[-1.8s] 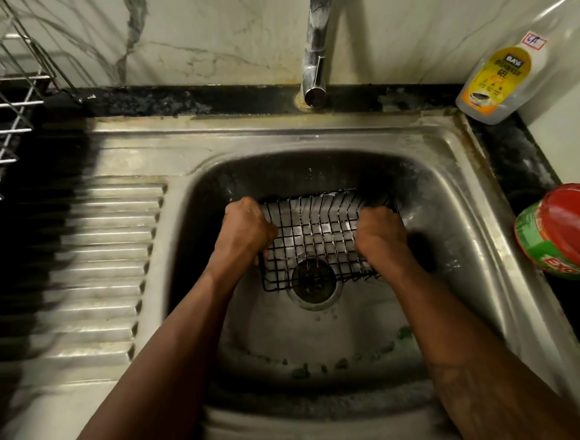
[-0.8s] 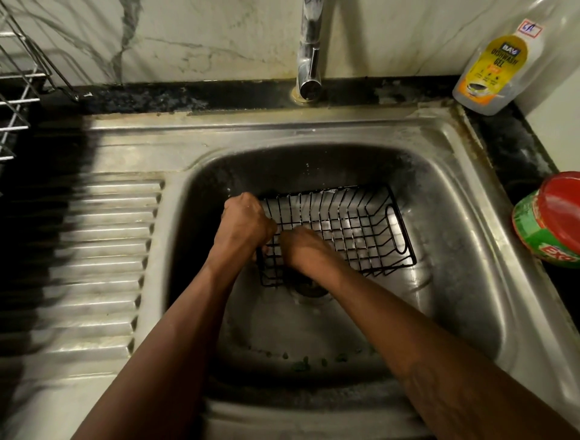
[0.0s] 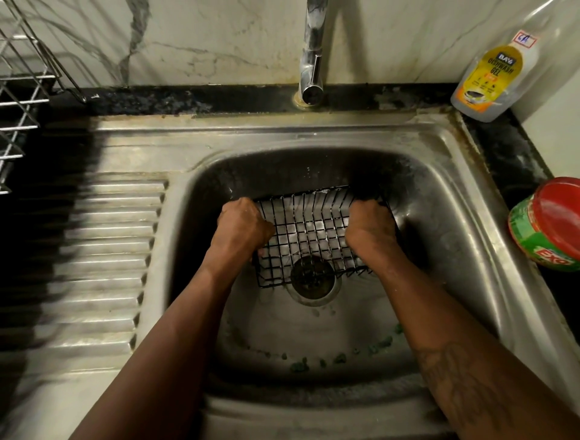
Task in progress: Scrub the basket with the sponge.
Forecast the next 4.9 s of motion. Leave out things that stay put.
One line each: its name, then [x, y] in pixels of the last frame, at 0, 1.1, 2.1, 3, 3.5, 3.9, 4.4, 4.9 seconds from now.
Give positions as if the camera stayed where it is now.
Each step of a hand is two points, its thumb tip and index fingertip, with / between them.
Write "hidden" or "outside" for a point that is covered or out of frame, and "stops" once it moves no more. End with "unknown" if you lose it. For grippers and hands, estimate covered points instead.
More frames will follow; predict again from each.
black wire basket: [324, 236] [302, 277] [347, 263] [351, 260] [348, 258] [351, 260] [350, 261] [352, 266]
small green sponge: hidden [303, 204] [288, 193] [318, 202] [283, 209] [296, 220] [315, 204] [328, 200]
left hand: [259, 228]/[257, 234] [278, 216]/[281, 213] [283, 223]/[289, 202] [286, 229]/[280, 211] [294, 220]/[292, 208] [294, 226]/[287, 200] [285, 227]/[286, 203] [286, 226]/[291, 206]
right hand: [361, 227]/[357, 219] [303, 204]/[294, 188] [280, 201]/[282, 206] [315, 211]/[311, 210] [284, 207]/[287, 201] [289, 220]/[292, 220] [316, 215]/[322, 208] [328, 200]/[337, 193]

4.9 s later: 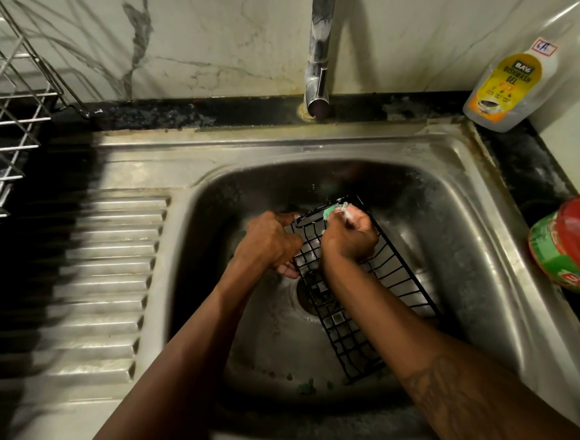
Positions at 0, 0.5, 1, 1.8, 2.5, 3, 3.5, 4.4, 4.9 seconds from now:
black wire basket: [361, 284] [362, 281] [361, 278] [350, 264] [349, 255] [347, 252] [331, 250] [351, 255] [345, 249]
small green sponge: [334, 213] [329, 202] [297, 217] [289, 207] [292, 213] [282, 208] [362, 202] [351, 207] [345, 210]
left hand: [291, 242]/[297, 220] [282, 237]/[282, 233] [279, 233]/[271, 240] [280, 239]/[283, 228] [277, 247]/[285, 236] [281, 246]/[274, 224] [269, 248]/[268, 231] [288, 242]/[285, 244] [278, 248]/[273, 234]
right hand: [335, 213]/[345, 206] [327, 208]/[333, 189] [301, 218]/[291, 203] [278, 221]/[277, 221] [311, 215]/[299, 210] [283, 215]/[281, 215] [362, 207]/[357, 197] [283, 227]/[287, 230] [341, 215]/[348, 210]

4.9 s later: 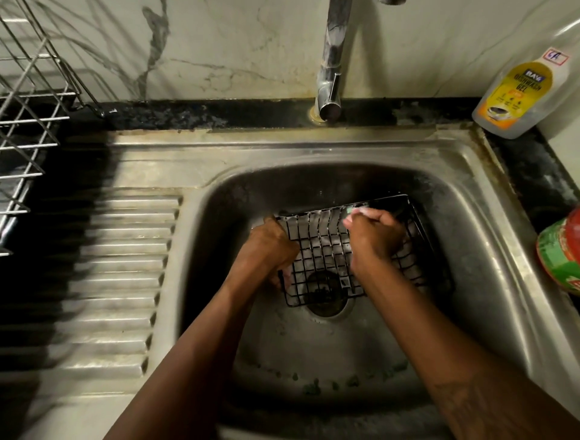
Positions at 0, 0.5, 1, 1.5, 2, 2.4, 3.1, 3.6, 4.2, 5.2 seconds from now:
black wire basket: [352, 251] [353, 251] [360, 254] [362, 256] [355, 254] [343, 263] [337, 263] [327, 278] [325, 293] [352, 283]
small green sponge: [353, 212] [321, 217] [296, 224] [297, 236] [331, 230] [347, 225] [303, 240] [331, 227] [307, 212] [352, 198]
left hand: [285, 249]/[280, 235] [283, 247]/[282, 240] [299, 251]/[290, 233] [299, 252]/[285, 218] [282, 241]/[289, 209] [298, 229]/[292, 233] [285, 230]/[279, 234] [307, 230]/[295, 235] [295, 231]/[293, 232] [293, 247]/[296, 245]
right hand: [348, 217]/[356, 213] [327, 224]/[330, 218] [291, 226]/[292, 225] [291, 235]/[293, 234] [343, 229]/[346, 226] [337, 233]/[345, 231] [298, 244]/[306, 245] [328, 231]/[331, 232] [300, 220]/[300, 210] [355, 202]/[352, 190]

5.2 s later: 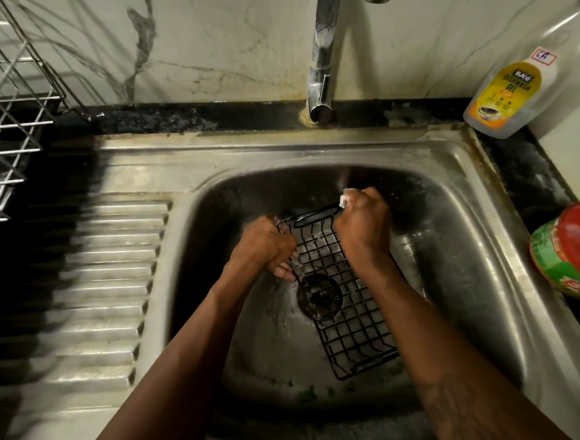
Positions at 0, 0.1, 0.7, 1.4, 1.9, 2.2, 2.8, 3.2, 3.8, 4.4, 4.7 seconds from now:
black wire basket: [346, 287] [352, 285] [353, 281] [351, 280] [355, 279] [354, 280] [352, 280] [353, 283] [351, 279] stops
small green sponge: [345, 200] [332, 202] [329, 214] [310, 217] [299, 225] [321, 215] [297, 228] [309, 234] [298, 245] [313, 238] [299, 239]
left hand: [286, 251]/[289, 249] [289, 249]/[289, 248] [287, 249]/[289, 238] [293, 246]/[291, 235] [296, 245]/[292, 238] [290, 248]/[289, 237] [298, 245]/[286, 236] [293, 246]/[290, 232] stops
right hand: [349, 204]/[345, 192] [335, 204]/[330, 195] [336, 216]/[330, 210] [313, 220]/[313, 213] [296, 229]/[296, 225] [330, 219]/[323, 219] [291, 234]/[295, 230] [312, 241]/[310, 241] [304, 252]/[303, 260] [324, 235]/[319, 233] [301, 245]/[299, 248]

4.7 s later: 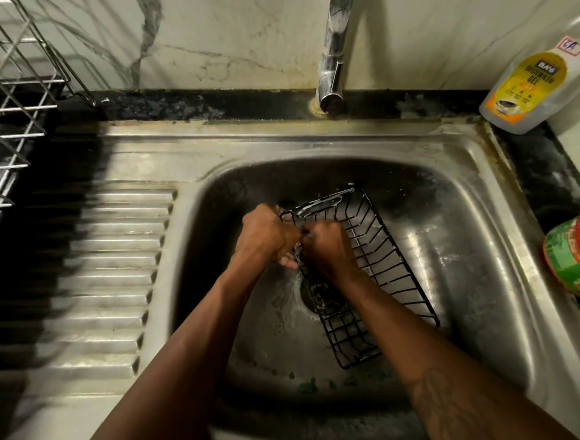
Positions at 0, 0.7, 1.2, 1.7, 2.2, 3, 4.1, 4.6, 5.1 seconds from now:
black wire basket: [357, 274] [360, 275] [361, 276] [360, 276] [355, 274] [349, 272] [334, 277] [330, 275] [328, 257]
small green sponge: [304, 232] [318, 211] [346, 209] [318, 230] [309, 239] hidden [315, 266] [308, 236] [338, 201]
left hand: [297, 239]/[293, 225] [299, 239]/[296, 225] [296, 238]/[297, 226] [296, 239]/[293, 228] [290, 232]/[287, 227] [280, 222]/[281, 229] [263, 227]/[270, 209] [261, 256]/[271, 255] [305, 215]/[289, 229]
right hand: [306, 239]/[304, 241] [312, 217]/[317, 212] [337, 215]/[344, 207] [311, 241]/[310, 244] [309, 246]/[308, 251] [323, 301]/[317, 295] [317, 265]/[310, 263] [313, 239]/[304, 226] [358, 205]/[342, 187]

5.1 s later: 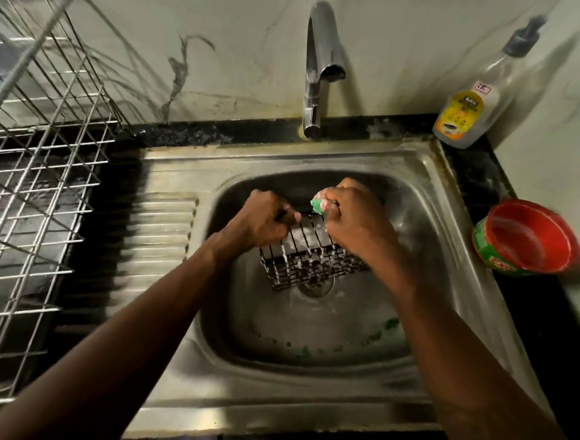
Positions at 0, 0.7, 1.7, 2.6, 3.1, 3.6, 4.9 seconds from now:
black wire basket: [313, 247] [322, 242] [332, 242] [325, 241] [329, 239] [330, 238] [313, 236]
small green sponge: [318, 204] [323, 202] [334, 203] [345, 200] [278, 217] [281, 237] [301, 225]
left hand: [295, 215]/[283, 226] [279, 243]/[284, 238] [289, 234]/[284, 235] [283, 226]/[282, 227] [279, 222]/[283, 223] [278, 216]/[281, 218] [272, 210]/[276, 208]
right hand: [333, 207]/[321, 194] [335, 203]/[332, 204] [340, 212]/[330, 208] [360, 210]/[356, 205] [290, 223]/[282, 219] [283, 244]/[286, 254] [301, 226]/[298, 220]

